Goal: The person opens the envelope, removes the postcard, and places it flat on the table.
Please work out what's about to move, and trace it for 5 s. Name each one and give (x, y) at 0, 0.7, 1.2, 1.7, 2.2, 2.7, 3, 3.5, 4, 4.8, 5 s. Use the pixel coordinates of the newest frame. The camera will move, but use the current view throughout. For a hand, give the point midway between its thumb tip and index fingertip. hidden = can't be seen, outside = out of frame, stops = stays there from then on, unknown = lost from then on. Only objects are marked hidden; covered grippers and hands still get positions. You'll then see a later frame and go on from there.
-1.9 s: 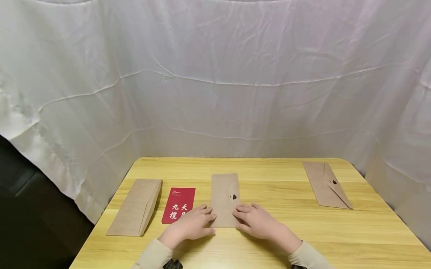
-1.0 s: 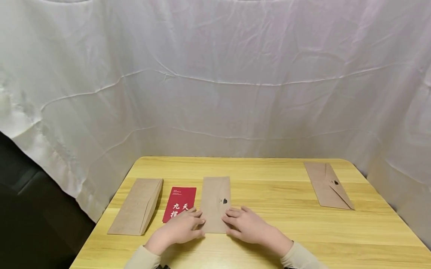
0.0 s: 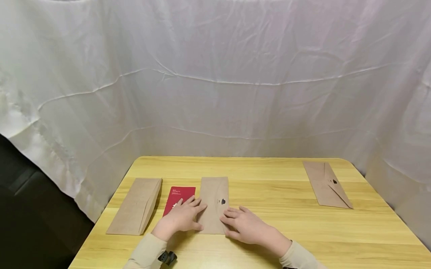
right hand: (224, 225) (215, 224) (216, 224) (224, 218) (236, 214) (235, 211) (233, 207) stops

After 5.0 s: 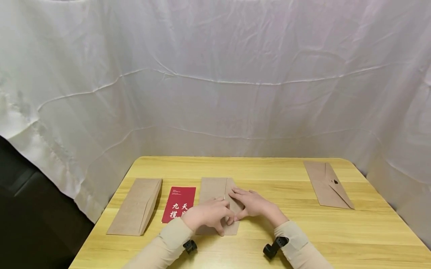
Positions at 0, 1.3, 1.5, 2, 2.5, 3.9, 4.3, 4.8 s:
white postcard with dark lettering: hidden hidden hidden (224, 199) (225, 199) (229, 203) (232, 203) (233, 202)

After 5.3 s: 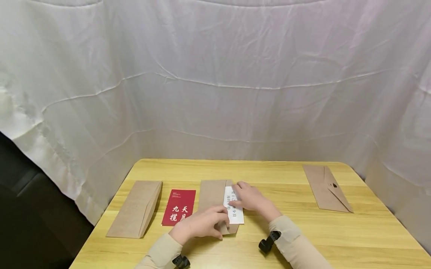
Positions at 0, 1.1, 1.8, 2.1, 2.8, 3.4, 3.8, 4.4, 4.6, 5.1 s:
white postcard with dark lettering: (233, 205) (240, 205) (251, 205) (256, 205) stops
left hand: (227, 233) (226, 233) (226, 234) (227, 234) (226, 234) (227, 235) (227, 236) (233, 221) (237, 215) (252, 207)
right hand: (232, 193) (241, 192) (253, 193) (257, 193) (257, 194) (258, 194) (256, 196) (263, 192) (269, 191) (289, 193)

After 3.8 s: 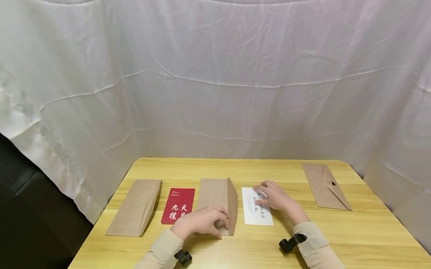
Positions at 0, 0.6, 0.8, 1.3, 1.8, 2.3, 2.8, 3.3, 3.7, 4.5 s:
brown paper envelope with black emblem: (325, 187) (325, 187) (325, 187) (325, 187) (325, 187) (324, 186) (323, 185) (314, 190) (307, 193) (297, 200)
left hand: (226, 234) (232, 219) (236, 213) (251, 206) (270, 204) (285, 205) (292, 206) (301, 210) (304, 217) (302, 227)
right hand: (256, 194) (262, 191) (268, 190) (289, 191) (313, 194) (331, 196) (332, 201) (326, 207) (320, 211) (310, 220)

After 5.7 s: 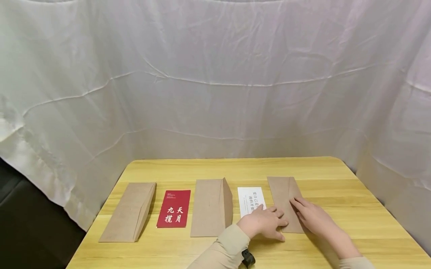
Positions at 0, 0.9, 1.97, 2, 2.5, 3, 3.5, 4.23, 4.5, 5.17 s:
right hand: (294, 206) (300, 201) (317, 206) (317, 207) (314, 208) (314, 208) (314, 208) (314, 209) (314, 208) (310, 206)

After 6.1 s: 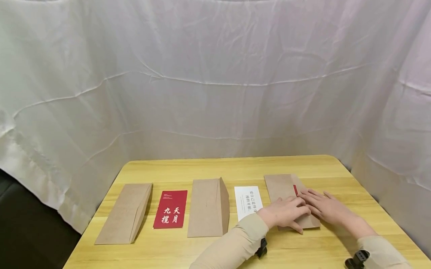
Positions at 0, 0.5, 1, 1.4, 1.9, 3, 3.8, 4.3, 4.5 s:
red postcard with rows of white lettering: (297, 193) (298, 193) (301, 195) (304, 199) (303, 198) (308, 200) stops
right hand: (303, 200) (303, 199) (304, 197) (307, 197) (309, 196) (312, 201) (306, 190) (301, 185) (300, 184)

